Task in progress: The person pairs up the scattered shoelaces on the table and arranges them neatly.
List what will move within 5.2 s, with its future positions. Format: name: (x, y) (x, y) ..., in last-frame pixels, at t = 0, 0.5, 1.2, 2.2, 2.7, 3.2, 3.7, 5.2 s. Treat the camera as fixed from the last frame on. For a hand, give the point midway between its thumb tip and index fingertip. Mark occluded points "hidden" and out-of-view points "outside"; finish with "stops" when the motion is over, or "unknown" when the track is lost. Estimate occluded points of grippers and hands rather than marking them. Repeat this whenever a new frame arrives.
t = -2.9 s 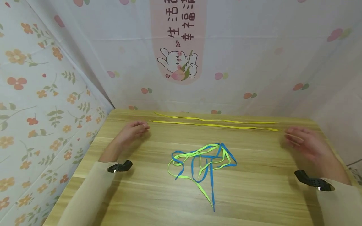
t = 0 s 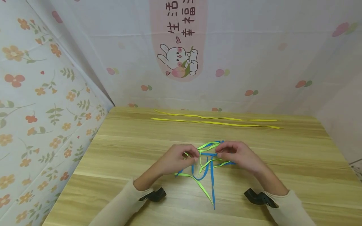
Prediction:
neon green shoelace: (199, 183) (199, 183) (184, 154) (184, 154) (183, 154) (183, 153) (184, 152) (186, 150)
left hand: (201, 161) (211, 195) (212, 204) (203, 179) (176, 137) (150, 121) (143, 121) (192, 154)
right hand: (219, 154) (207, 166) (203, 171) (221, 152) (239, 141) (263, 133) (276, 133) (261, 140)

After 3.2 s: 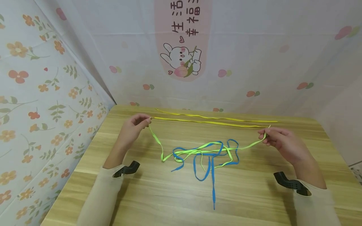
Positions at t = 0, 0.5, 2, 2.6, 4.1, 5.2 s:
neon green shoelace: (207, 149) (209, 151) (210, 151) (210, 151) (209, 150) (220, 144)
neon green shoelace: (186, 152) (187, 151) (193, 147) stops
left hand: (152, 120) (144, 120) (194, 153) (207, 168) (183, 148) (147, 123)
right hand: (265, 133) (277, 133) (262, 140) (261, 139) (270, 139) (296, 137)

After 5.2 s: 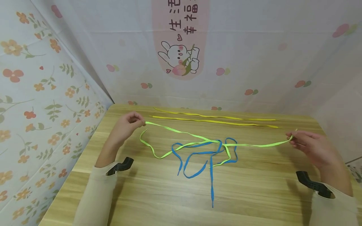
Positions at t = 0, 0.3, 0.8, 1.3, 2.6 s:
neon green shoelace: (218, 143) (219, 141) (221, 123) (222, 138) (238, 147)
left hand: (145, 122) (140, 117) (125, 110) (139, 121) (159, 144)
right hand: (294, 135) (300, 134) (324, 128) (311, 131) (328, 76)

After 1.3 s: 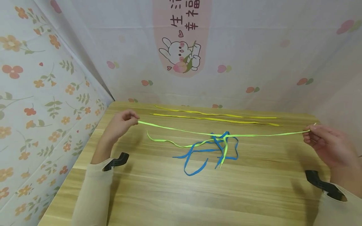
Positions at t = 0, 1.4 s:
neon green shoelace: (223, 136) (239, 145)
left hand: (140, 118) (160, 142)
right hand: (313, 130) (332, 73)

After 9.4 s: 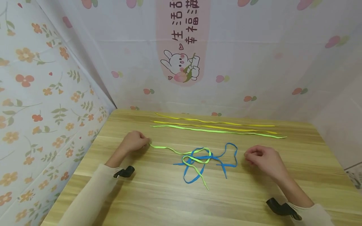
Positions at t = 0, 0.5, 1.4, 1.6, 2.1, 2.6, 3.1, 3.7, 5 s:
neon green shoelace: (198, 157) (197, 157) (198, 157) (198, 158) (198, 157) (202, 154) (200, 153) (210, 156) (221, 143)
left hand: (149, 143) (149, 144) (149, 142) (149, 142) (149, 138) (144, 135) (136, 134) (132, 133) (124, 129)
right hand: (248, 156) (216, 183) (211, 186) (211, 186) (214, 182) (229, 177) (264, 178) (310, 170) (339, 158)

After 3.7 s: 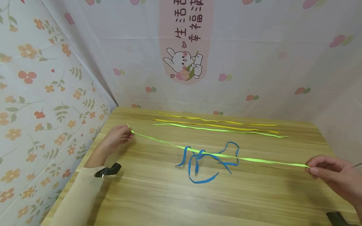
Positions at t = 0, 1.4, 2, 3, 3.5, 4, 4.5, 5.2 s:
neon green shoelace: (212, 155) (223, 142) (220, 136) (221, 133) (220, 134) stops
left hand: (134, 131) (126, 127) (134, 123) (150, 124) (152, 126) (152, 127) (152, 126) (149, 127)
right hand: (313, 169) (342, 158) (325, 149) (304, 140) unknown

